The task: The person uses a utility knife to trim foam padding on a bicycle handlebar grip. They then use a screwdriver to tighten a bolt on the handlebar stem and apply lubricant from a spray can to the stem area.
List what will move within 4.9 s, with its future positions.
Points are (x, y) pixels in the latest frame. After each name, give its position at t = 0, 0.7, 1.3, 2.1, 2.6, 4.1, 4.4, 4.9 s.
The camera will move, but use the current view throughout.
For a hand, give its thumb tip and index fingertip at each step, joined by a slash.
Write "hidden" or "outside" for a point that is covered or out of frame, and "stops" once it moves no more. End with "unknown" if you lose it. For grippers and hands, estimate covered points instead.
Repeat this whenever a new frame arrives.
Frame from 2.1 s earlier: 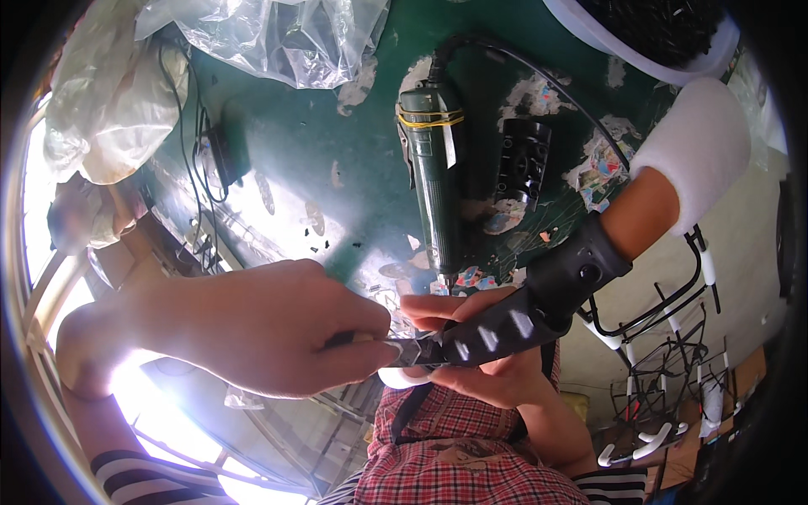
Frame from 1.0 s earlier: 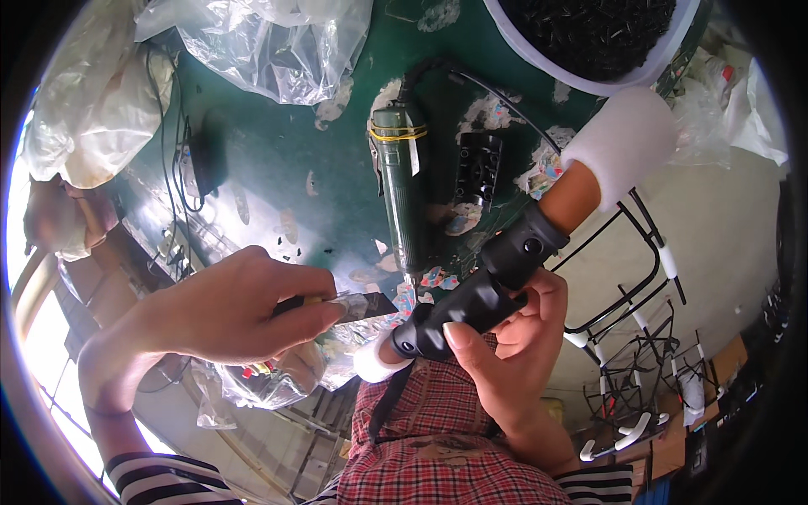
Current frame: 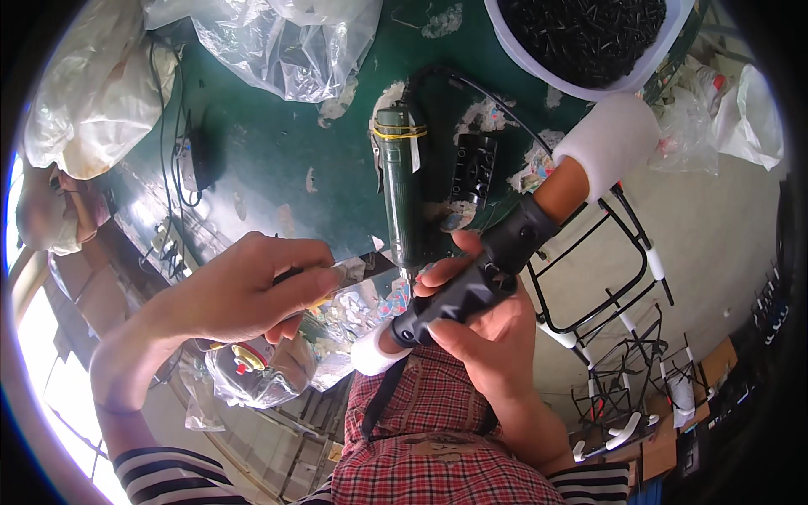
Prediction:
handlebar frame with white foam padding and black centre joint: (472, 285) (484, 275) (495, 269) (489, 265) (485, 271) (484, 272) (492, 270) (498, 272)
yellow and black utility knife: (316, 278) (343, 374) (435, 371) (464, 345) (462, 339) (456, 376) (448, 387) (467, 361)
left hand: (332, 278)/(311, 306) (349, 381)/(358, 374) (446, 386)/(442, 363) (476, 352)/(459, 317) (469, 348)/(464, 311) (468, 397)/(477, 355) (460, 398)/(464, 357) (477, 368)/(468, 332)
right hand: (428, 334)/(461, 238) (455, 297)/(471, 243) (497, 308)/(493, 253) (496, 304)/(496, 254) (488, 307)/(493, 259) (485, 304)/(494, 252) (490, 299)/(498, 238) (507, 295)/(502, 238)

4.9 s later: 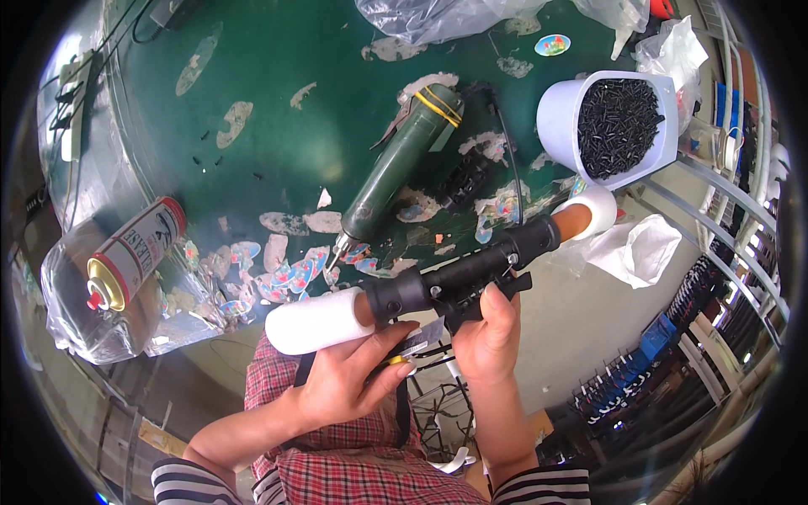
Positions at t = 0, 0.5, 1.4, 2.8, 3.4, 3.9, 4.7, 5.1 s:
yellow and black utility knife: (399, 355) (399, 347) (398, 336) (400, 330) (401, 330) (398, 338) (400, 324) (400, 339)
left hand: (407, 364)/(409, 324) (407, 358)/(405, 319) (406, 346)/(403, 307) (404, 343)/(399, 306) (406, 342)/(399, 306) (407, 352)/(401, 318) (404, 337)/(396, 301) (407, 353)/(402, 317)
right hand: (487, 291)/(478, 243) (488, 275)/(483, 239) (482, 258)/(472, 237) (487, 256)/(469, 232) stops

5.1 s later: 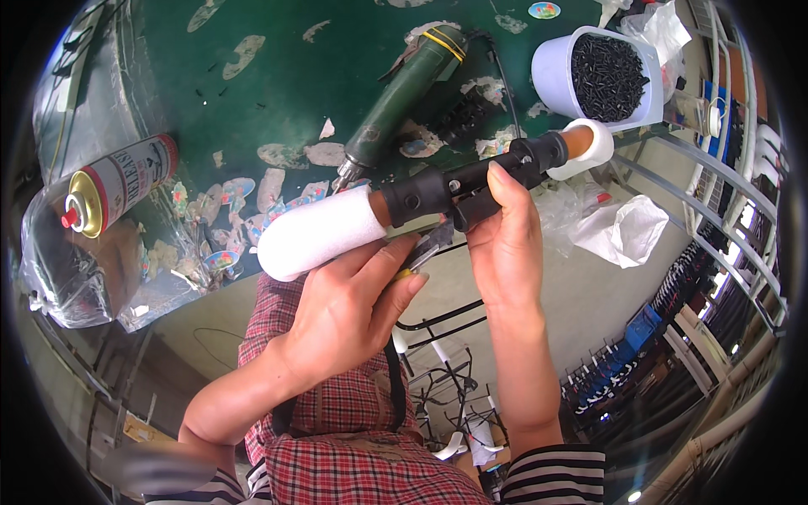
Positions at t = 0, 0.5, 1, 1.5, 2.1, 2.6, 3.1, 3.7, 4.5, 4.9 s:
yellow and black utility knife: (409, 266) (409, 261) (411, 260) (413, 250) (407, 267) (423, 288) (423, 273) (440, 308) (438, 312) (443, 273)
left hand: (416, 283)/(411, 241) (416, 274)/(408, 231) (418, 275)/(410, 231) (416, 267)/(409, 225) (415, 284)/(412, 246) (413, 271)/(443, 285) (418, 271)/(442, 280) (429, 272)/(471, 288) (437, 267)/(468, 289) (439, 280)/(449, 281)
right hand: (500, 167)/(474, 160) (500, 166)/(477, 158) (502, 164)/(478, 153) (501, 165)/(476, 155) (509, 166)/(482, 163) (516, 171)/(481, 168) (520, 170)/(479, 163) (511, 174)/(475, 169) stops

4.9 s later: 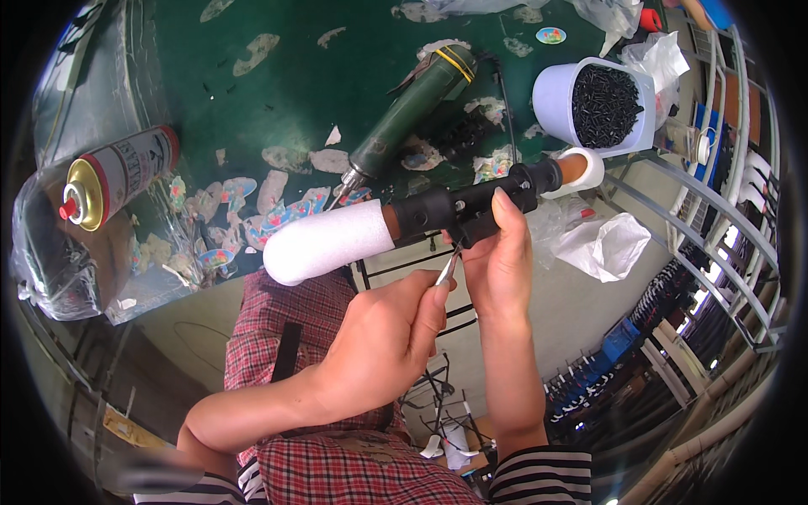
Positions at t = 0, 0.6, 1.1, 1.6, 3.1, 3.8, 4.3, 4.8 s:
yellow and black utility knife: (441, 284) (441, 325) (453, 289) (439, 279) (415, 276) (420, 262) (417, 283) (408, 257)
left hand: (438, 291)/(445, 292) (438, 277)/(472, 298) (447, 289)/(465, 296) (432, 299)/(428, 270) (413, 296)/(404, 263) (411, 281)/(397, 244) (418, 299)/(408, 264) (411, 282)/(392, 252)

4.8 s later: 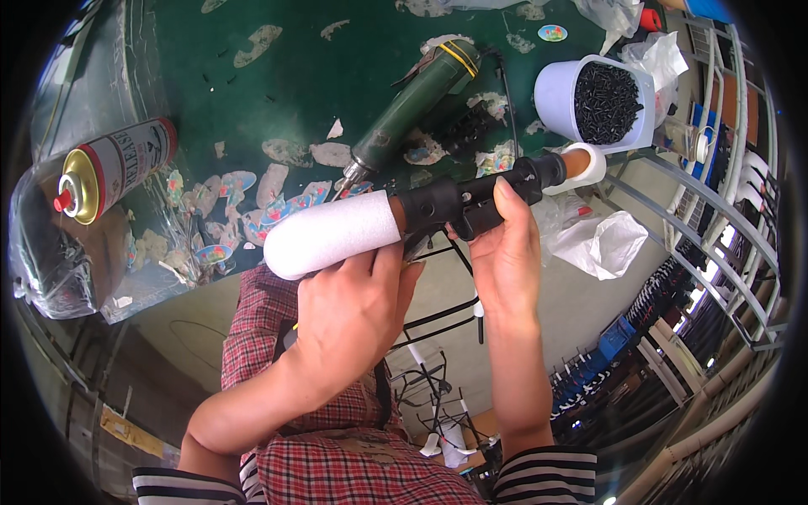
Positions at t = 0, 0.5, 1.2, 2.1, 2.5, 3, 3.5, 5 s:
handlebar frame with white foam padding and black centre joint: (486, 191) (485, 191) (483, 191) (481, 210) (469, 205) (456, 181) (451, 165) (455, 159)
yellow and black utility knife: (412, 251) (423, 263) (407, 247) (239, 151) (231, 135) (218, 150) stops
left hand: (415, 276)/(395, 246) (427, 287)/(407, 267) (411, 271)/(393, 232) (250, 148)/(236, 112) (263, 144)/(255, 91) (435, 192)/(445, 155) (453, 203)/(463, 150) (511, 178)/(457, 158)
right hand: (508, 183)/(485, 173) (507, 184)/(482, 176) (503, 184)/(479, 179) (507, 197)/(477, 188) (497, 194)/(479, 184) (486, 185)/(463, 183) (477, 212)/(447, 203) (415, 260)/(402, 252)

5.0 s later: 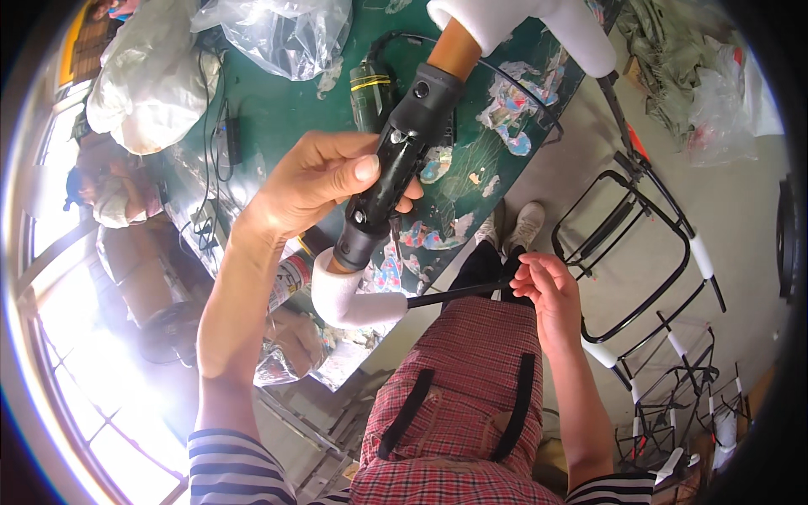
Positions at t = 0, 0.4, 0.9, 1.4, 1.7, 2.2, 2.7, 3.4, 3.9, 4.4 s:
handlebar frame with white foam padding and black centre joint: (394, 170) (392, 167) (394, 169) (404, 173) (405, 174) (422, 162) (438, 159) (445, 128) (388, 206) (388, 206)
yellow and black utility knife: (315, 259) (315, 259) (315, 259) (315, 259) (315, 259) (315, 259) (299, 248) (318, 250) (265, 370) hidden
left hand: (374, 164)/(408, 163) (379, 166)/(404, 174) (381, 163)/(410, 167) (377, 158)/(419, 165) (387, 167)/(415, 167) (401, 152)/(431, 170) (324, 251)/(319, 244) (338, 250)/(321, 249) (302, 379)/(274, 354) unknown
right hand: (536, 263)/(522, 260) (550, 269)/(539, 268) (547, 266)/(536, 264) unknown

